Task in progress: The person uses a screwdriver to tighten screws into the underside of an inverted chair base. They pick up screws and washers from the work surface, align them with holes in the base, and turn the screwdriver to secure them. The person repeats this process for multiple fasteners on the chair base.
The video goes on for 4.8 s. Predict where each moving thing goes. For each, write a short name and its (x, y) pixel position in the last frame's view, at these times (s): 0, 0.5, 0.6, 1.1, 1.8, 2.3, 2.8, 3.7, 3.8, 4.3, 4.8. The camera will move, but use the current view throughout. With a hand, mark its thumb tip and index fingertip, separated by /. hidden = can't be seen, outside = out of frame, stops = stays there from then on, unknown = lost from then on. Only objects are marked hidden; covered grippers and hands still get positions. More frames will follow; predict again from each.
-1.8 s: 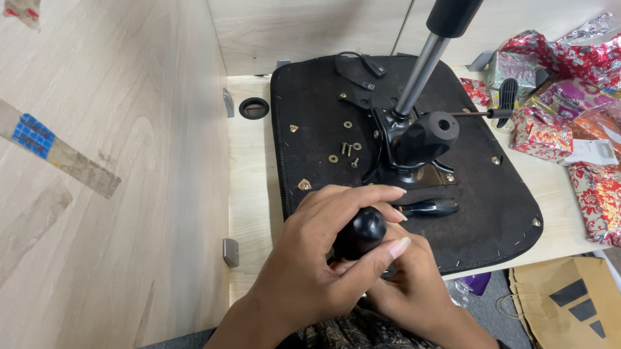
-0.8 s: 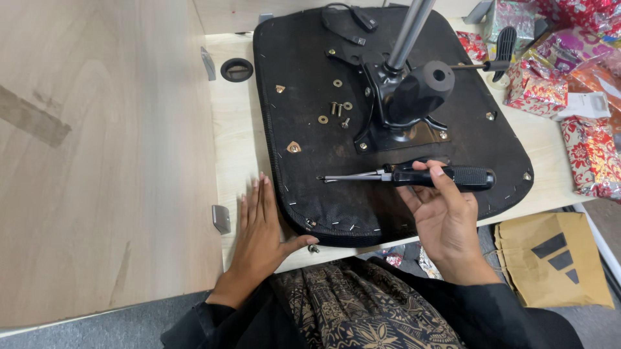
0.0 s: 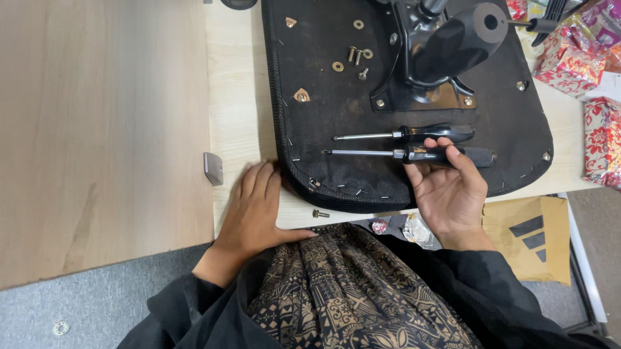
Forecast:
large screwdriver with black textured handle: (415, 155) (409, 156) (409, 157) (412, 159) (414, 161) (410, 154) (384, 39) (349, 20) (353, 13) (347, 10) (341, 4)
small metal screw: (320, 213) (321, 217) (321, 217) (317, 144) (367, 103) (351, 98) stops
left hand: (315, 234)/(275, 169) (306, 221)/(316, 218) (305, 221)/(314, 217) (313, 149)/(303, 147) (361, 116)/(364, 103) (270, 97)/(265, 68) (288, 117)/(281, 93) stops
right hand: (452, 149)/(444, 143) (446, 152)/(437, 145) (443, 152)/(435, 144) (449, 153)/(440, 146) (449, 154)/(438, 147) (444, 138)/(432, 136) (374, 32)/(399, 15) (325, 27)/(348, 7) (327, 23)/(355, 1) (320, 23)/outside (312, 15)/outside

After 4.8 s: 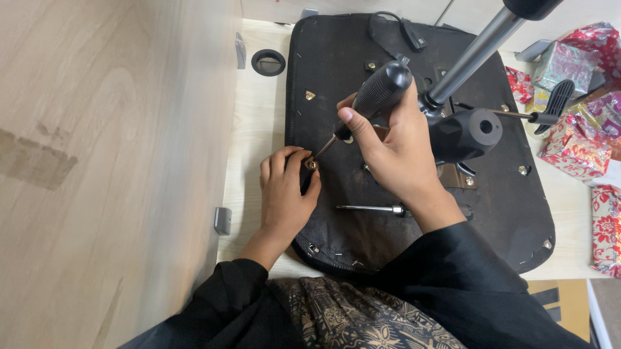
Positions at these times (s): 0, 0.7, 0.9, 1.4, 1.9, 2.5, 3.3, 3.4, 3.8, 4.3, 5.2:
large screwdriver with black textured handle: (367, 105) (365, 108) (365, 102) (360, 95) (344, 90) (363, 92) (314, 87) (309, 86) (319, 92) (331, 107) (331, 112)
left hand: (318, 177)/(307, 155) (318, 175)/(307, 155) (319, 173)/(309, 150) (332, 137)/(337, 113) (321, 135)/(329, 112) (332, 144)/(334, 135) (321, 145)/(309, 112) (325, 136)/(310, 115) (318, 144)/(323, 118) (331, 146)/(312, 134) (326, 151)/(316, 135)
right hand: (344, 111)/(371, 85) (344, 117)/(363, 91) (347, 114)/(363, 91) (342, 112)/(352, 92) (321, 107)/(332, 84) (329, 66)/(343, 87) (277, 100)/(308, 91) (284, 109)/(309, 105) (314, 111)/(312, 82) (305, 140)/(323, 108) (303, 148)/(325, 132)

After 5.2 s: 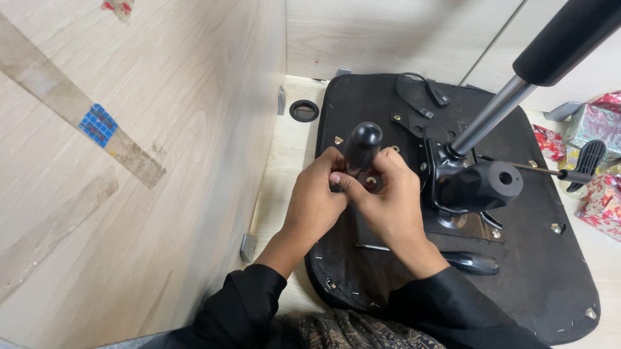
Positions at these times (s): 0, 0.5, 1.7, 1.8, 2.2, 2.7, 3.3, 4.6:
large screwdriver with black textured handle: (360, 151) (361, 152) (359, 163) (360, 161) (366, 158) (347, 168) (370, 157) (362, 153)
left hand: (353, 185)/(345, 171) (348, 187)/(343, 139) (346, 192)/(352, 166) (346, 193)/(355, 160) (345, 188)/(343, 159) (341, 193)/(347, 172) (347, 188)/(345, 151) (350, 185)/(343, 157)
right hand: (334, 180)/(354, 168) (350, 178)/(352, 161) (332, 186)/(344, 172) (335, 184)/(351, 167) (340, 189)/(349, 159) (330, 189)/(350, 162) (334, 183)/(344, 164) (342, 184)/(356, 166)

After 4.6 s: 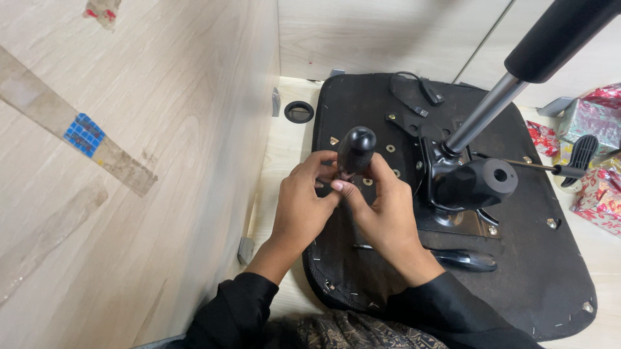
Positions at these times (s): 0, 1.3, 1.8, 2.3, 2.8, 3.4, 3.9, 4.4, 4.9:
large screwdriver with black textured handle: (354, 153) (353, 149) (333, 150) (353, 154) (361, 144) (337, 158) (360, 156) (364, 140) (358, 152)
left hand: (344, 185)/(336, 157) (341, 184)/(337, 133) (341, 188)/(346, 154) (369, 176)/(347, 154) (366, 168)/(359, 126) (372, 169)/(358, 128) (382, 179)/(363, 147) (373, 159)/(364, 115) (386, 171)/(371, 117)
right hand: (335, 184)/(349, 165) (337, 181)/(337, 155) (338, 181)/(344, 158) (337, 188)/(347, 179) (351, 182)/(350, 153) (341, 188)/(345, 167) (342, 190)/(343, 165) (355, 177)/(356, 163) (345, 185)/(350, 163)

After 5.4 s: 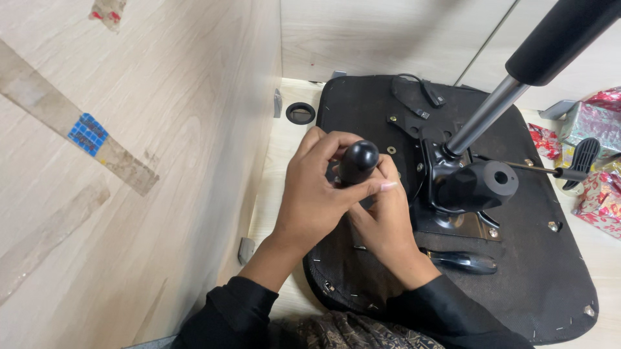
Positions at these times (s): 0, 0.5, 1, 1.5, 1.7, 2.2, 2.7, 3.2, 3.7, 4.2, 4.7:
large screwdriver with black textured handle: (356, 164) (379, 145) (374, 156) (369, 154) (366, 163) (360, 158) (366, 173) (366, 162) (359, 168) (367, 150) (358, 165)
left hand: (385, 182)/(367, 149) (380, 169)/(372, 115) (389, 179)/(366, 143) (387, 171)/(380, 127) (390, 181)/(375, 149) (382, 176)/(382, 128) (393, 190)/(382, 159) (395, 178)/(392, 129) (397, 177)/(386, 158) (384, 172)/(376, 129) (393, 178)/(386, 143)
right hand: (344, 199)/(343, 168) (362, 186)/(372, 147) (352, 188)/(359, 161) (348, 198)/(349, 182) (343, 197)/(346, 163) (350, 196)/(347, 181) (345, 195)/(352, 156) (351, 195)/(349, 179) (352, 200)/(354, 171) (353, 199)/(350, 161) (355, 195)/(349, 179)

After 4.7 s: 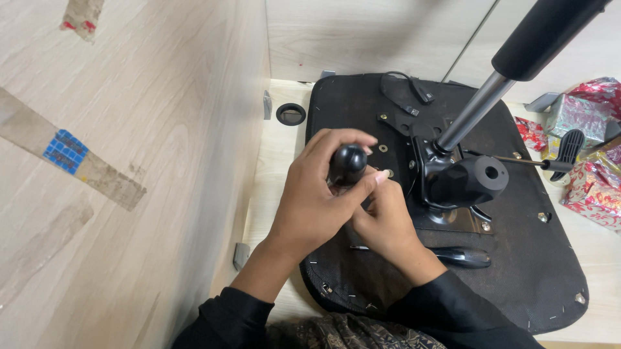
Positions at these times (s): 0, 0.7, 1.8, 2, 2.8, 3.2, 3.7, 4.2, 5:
large screwdriver with black textured handle: (347, 165) (354, 170) (353, 162) (342, 164) (346, 158) (358, 154) (354, 160) (349, 157) (348, 160)
left hand: (382, 177)/(374, 143) (381, 179)/(359, 156) (382, 170)/(349, 153) (372, 169)/(349, 141) (376, 163)/(340, 152) (376, 173)/(368, 130) (395, 181)/(351, 148) (372, 164)/(362, 112) (395, 177)/(350, 149)
right hand: (346, 194)/(339, 179) (336, 199)/(341, 174) (340, 193)/(343, 167) (344, 191)/(344, 159) (336, 196)/(344, 172) (336, 187)/(354, 194) (338, 192)/(340, 155) (341, 188)/(342, 176) (336, 190)/(335, 168)

